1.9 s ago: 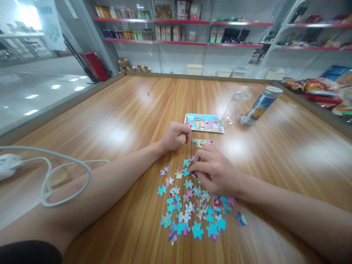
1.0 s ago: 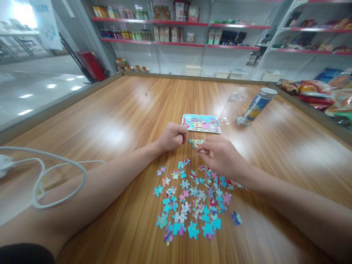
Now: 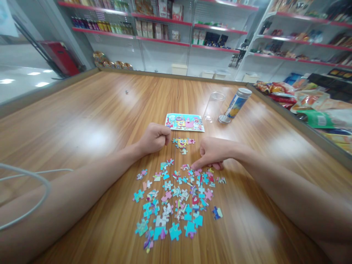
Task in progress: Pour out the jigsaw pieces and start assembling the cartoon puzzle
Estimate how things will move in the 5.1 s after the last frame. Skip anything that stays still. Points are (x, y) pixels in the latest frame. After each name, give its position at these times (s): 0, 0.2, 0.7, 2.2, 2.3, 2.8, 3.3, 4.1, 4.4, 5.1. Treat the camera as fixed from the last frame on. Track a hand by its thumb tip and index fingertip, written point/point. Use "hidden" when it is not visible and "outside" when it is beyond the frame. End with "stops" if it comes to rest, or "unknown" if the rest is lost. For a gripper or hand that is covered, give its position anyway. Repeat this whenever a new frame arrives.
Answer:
yellow and pink jigsaw piece: hidden hidden hidden (196, 152) (195, 152) (194, 150) (190, 145) (187, 144) stops
left hand: (162, 139)/(166, 146) (162, 140)/(165, 146) (162, 140)/(165, 146) (169, 135)/(179, 138) (170, 136)/(179, 139) (176, 143)/(182, 146) stops
right hand: (192, 172)/(209, 169) (198, 173)/(212, 168) (203, 173)/(215, 167) (198, 154)/(198, 153) (199, 153)/(197, 152) (198, 151)/(194, 148) (193, 144)/(188, 146) (188, 147)/(190, 150) (188, 146)/(191, 150) (191, 147)/(195, 152)

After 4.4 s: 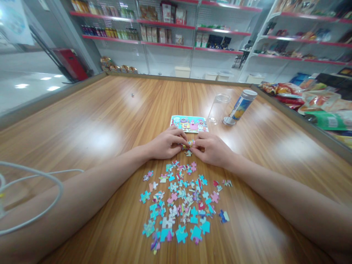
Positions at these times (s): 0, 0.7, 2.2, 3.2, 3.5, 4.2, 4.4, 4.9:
right hand: (193, 148)/(196, 152) (196, 149)/(200, 154) (197, 150)/(201, 154) (206, 153)/(198, 155) (224, 186)/(240, 185) (217, 209)/(225, 208) (203, 215)/(219, 209) (190, 216)/(205, 206)

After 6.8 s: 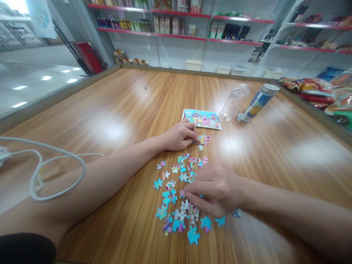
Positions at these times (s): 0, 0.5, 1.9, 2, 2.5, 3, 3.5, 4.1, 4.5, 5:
pink jigsaw piece: (205, 160) (205, 160) (205, 160) (205, 159) (210, 151) (208, 146) (205, 143) stops
left hand: (194, 138)/(200, 144) (194, 138)/(200, 144) (191, 137)/(202, 142) (191, 137)/(202, 142) (194, 141)/(205, 144) (192, 140)/(200, 145) (193, 140)/(203, 144) (192, 139)/(205, 145) (190, 139)/(204, 145) (186, 133)/(194, 140)
right hand: (191, 194)/(199, 197) (193, 183)/(197, 187) (208, 156)/(206, 155) (206, 163)/(206, 158) (211, 155)/(211, 152) (209, 147)/(209, 144) (208, 147)/(209, 143) (215, 145)/(208, 143) (217, 145)/(206, 140) (215, 141)/(206, 139)

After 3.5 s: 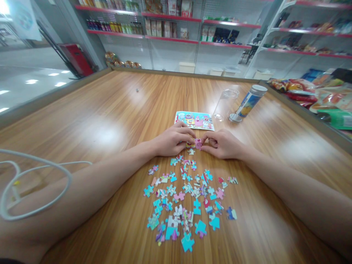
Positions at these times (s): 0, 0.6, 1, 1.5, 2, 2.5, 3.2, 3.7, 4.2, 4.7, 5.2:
left hand: (186, 143)/(196, 146) (185, 142)/(198, 147) (183, 141)/(197, 147) (179, 135)/(187, 143) (180, 138)/(190, 144) (182, 138)/(194, 142) (180, 138)/(191, 145) stops
right hand: (201, 149)/(203, 145) (208, 146)/(202, 145) (211, 146)/(199, 142) (208, 143)/(200, 141) (203, 147)/(198, 145) (201, 149)/(198, 139) (201, 147)/(199, 143) (199, 156)/(194, 150) (200, 164)/(192, 160) (200, 167)/(194, 167) (199, 174)/(191, 175)

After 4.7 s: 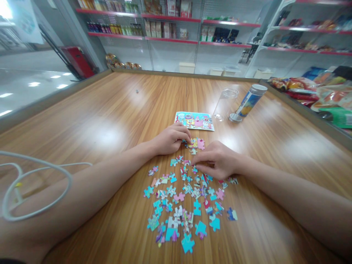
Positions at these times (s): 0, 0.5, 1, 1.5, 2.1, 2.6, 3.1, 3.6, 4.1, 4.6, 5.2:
white and yellow patterned jigsaw piece: hidden hidden hidden hidden (194, 174) (194, 174) (194, 155) (192, 150) (191, 148) stops
right hand: (200, 167)/(194, 167) (199, 174)/(191, 175) (200, 172)/(194, 173) (197, 190)/(197, 176) (196, 182)/(197, 174) (197, 179)/(195, 173) (199, 154)/(195, 151) (197, 153)/(195, 151) (197, 154)/(193, 152) (199, 148)/(194, 146) (196, 150)/(193, 148)

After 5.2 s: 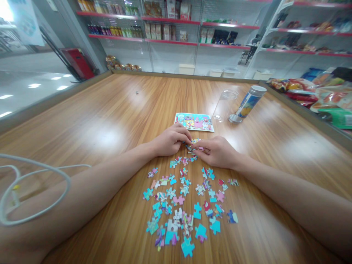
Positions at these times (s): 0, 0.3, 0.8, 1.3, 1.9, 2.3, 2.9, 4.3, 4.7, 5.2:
right hand: (196, 152)/(193, 149) (201, 150)/(192, 147) (202, 151)/(193, 148) (207, 157)/(196, 162) (204, 152)/(192, 150) (204, 153)/(191, 149) (204, 145)/(196, 145) (205, 170)/(189, 176) (204, 179)/(191, 186) (202, 177)/(189, 181)

